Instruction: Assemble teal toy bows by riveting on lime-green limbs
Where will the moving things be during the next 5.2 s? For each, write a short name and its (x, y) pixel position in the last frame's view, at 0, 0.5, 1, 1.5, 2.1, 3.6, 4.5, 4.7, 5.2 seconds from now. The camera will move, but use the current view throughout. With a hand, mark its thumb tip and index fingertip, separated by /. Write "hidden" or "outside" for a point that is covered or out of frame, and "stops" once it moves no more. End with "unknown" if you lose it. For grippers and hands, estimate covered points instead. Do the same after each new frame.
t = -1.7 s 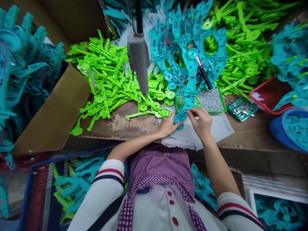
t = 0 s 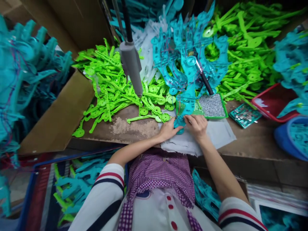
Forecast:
teal toy bow body: (190, 96) (188, 96) (203, 105) (177, 125) (173, 125) (184, 138) (173, 133) (173, 133) (175, 131)
thin red and blue wires: hidden hidden hidden (187, 131) (193, 143) hidden (195, 129) (202, 126) (173, 120)
left hand: (182, 126)/(177, 123) (181, 126)/(177, 123) (174, 147)/(174, 132) (169, 123)/(171, 124) (171, 145)/(172, 145) (154, 136)/(153, 121) (166, 126)/(166, 120) (165, 126)/(165, 120) (160, 114)/(165, 115)
right hand: (183, 117)/(183, 117) (184, 119)/(181, 116) (193, 129)/(199, 123) (185, 140)/(192, 132) (228, 120)/(221, 122) (183, 126)/(182, 122) (230, 132)/(230, 121) (285, 141)/(276, 129) (181, 139)/(185, 123)

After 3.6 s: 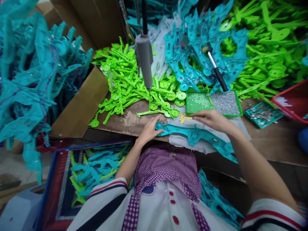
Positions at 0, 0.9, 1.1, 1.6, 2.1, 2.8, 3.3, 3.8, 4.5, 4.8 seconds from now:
teal toy bow body: (193, 135) (182, 129) (182, 129) (185, 125) (183, 123) (183, 123) (183, 123) (184, 127) (181, 127) (180, 127)
thin red and blue wires: hidden (207, 124) (214, 122) (184, 115) (207, 131) (191, 118) (188, 128) (191, 131) (190, 132) hidden
left hand: (163, 131)/(163, 115) (176, 121)/(176, 116) (174, 121)/(175, 116) (171, 108)/(176, 109) (206, 134)/(203, 135) (187, 115)/(190, 113) (179, 139)/(178, 128) (179, 126)/(178, 129) stops
right hand: (194, 121)/(193, 118) (245, 127)/(247, 115) outside/(301, 125) (190, 134)/(195, 119) (207, 137)/(210, 118) (194, 122)/(189, 127) (199, 124)/(197, 128) (199, 132)/(197, 134) (196, 136)/(196, 138) (191, 133)/(192, 135)

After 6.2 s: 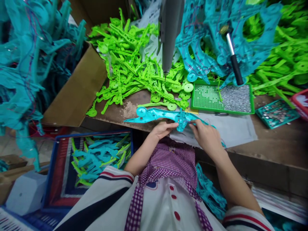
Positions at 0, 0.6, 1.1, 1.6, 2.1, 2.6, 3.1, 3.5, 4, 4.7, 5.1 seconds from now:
teal toy bow body: (182, 119) (181, 123) (180, 123) (179, 122) (177, 123) (180, 123) (175, 122) (173, 123) stops
left hand: (181, 125)/(180, 121) (179, 129)/(179, 125) (180, 130)/(181, 126) (180, 128)/(178, 122) (172, 129)/(173, 128) (173, 124)/(173, 123) (162, 122)/(163, 123) (161, 120)/(161, 121) (159, 123)/(159, 124) (160, 125)/(159, 126) (158, 124)/(156, 126)
right hand: (190, 123)/(191, 123) (187, 126)/(188, 129) (186, 124)/(187, 125) (184, 127)/(184, 127) (181, 126)/(180, 127) (187, 126)/(186, 122) (183, 119)/(183, 118) (182, 126)/(177, 125) (182, 126)/(178, 124) (184, 129)/(176, 125) (184, 128)/(178, 125)

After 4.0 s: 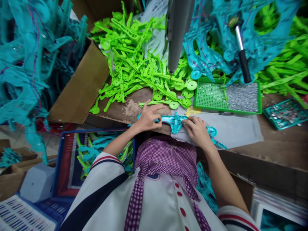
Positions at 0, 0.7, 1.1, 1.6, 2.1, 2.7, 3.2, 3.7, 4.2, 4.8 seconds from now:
left hand: (161, 122)/(161, 122) (162, 124)/(161, 125) (160, 123)/(158, 124) (161, 125)/(159, 126) (161, 122)/(161, 123) (161, 122)/(161, 123) (160, 123)/(160, 124) (172, 117)/(171, 118) (169, 120)/(169, 121) (148, 109)/(144, 109)
right hand: (184, 126)/(181, 123) (187, 128)/(178, 125) (187, 127)/(180, 124) (187, 128)/(179, 124) (187, 128)/(178, 124) (187, 128)/(178, 125) (188, 129)/(178, 125) (188, 130)/(178, 125) (188, 131)/(178, 126) (196, 142)/(197, 133)

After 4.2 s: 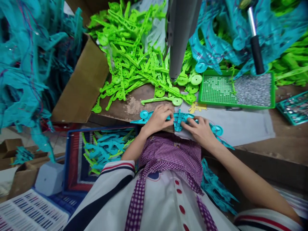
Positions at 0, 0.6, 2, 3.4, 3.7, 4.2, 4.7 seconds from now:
left hand: (172, 117)/(171, 118) (150, 106)/(145, 106) (136, 109)/(134, 109) (137, 111)/(139, 112) (148, 102)/(145, 100) (147, 106)/(146, 103) (143, 96)/(149, 95)
right hand: (191, 128)/(181, 123) (201, 139)/(202, 130) (216, 127)/(220, 123) (222, 118)/(239, 104) (172, 98)/(171, 96) (156, 92)/(154, 92) (164, 92)/(157, 90)

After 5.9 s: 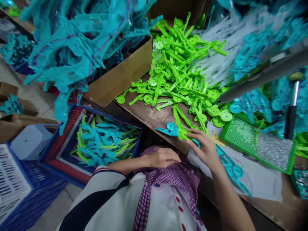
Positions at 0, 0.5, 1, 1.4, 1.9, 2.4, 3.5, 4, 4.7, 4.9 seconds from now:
teal toy bow body: (198, 144) (203, 144) (205, 147) (205, 146) (203, 149) (211, 151) stops
lime-green bow limb: (179, 123) (172, 118) (168, 121) (167, 120) (171, 120) (171, 115) stops
lime-green bow limb: (201, 121) (201, 121) (201, 121) (201, 121) (201, 121) (201, 121) (201, 121) (236, 131) (220, 133) (220, 133)
left hand: (177, 163)/(181, 165) (163, 133)/(162, 126) (163, 136)/(160, 128) (163, 136)/(159, 128) (160, 131)/(157, 125) (173, 126)/(169, 121) (207, 131)/(208, 128) (220, 141)/(220, 140) outside/(302, 156) outside/(306, 163)
right hand: (189, 141)/(187, 136) (175, 134)/(172, 128) (171, 134)/(170, 124) (173, 133)/(172, 121) (175, 127)/(175, 114) outside/(300, 150) outside outside outside outside

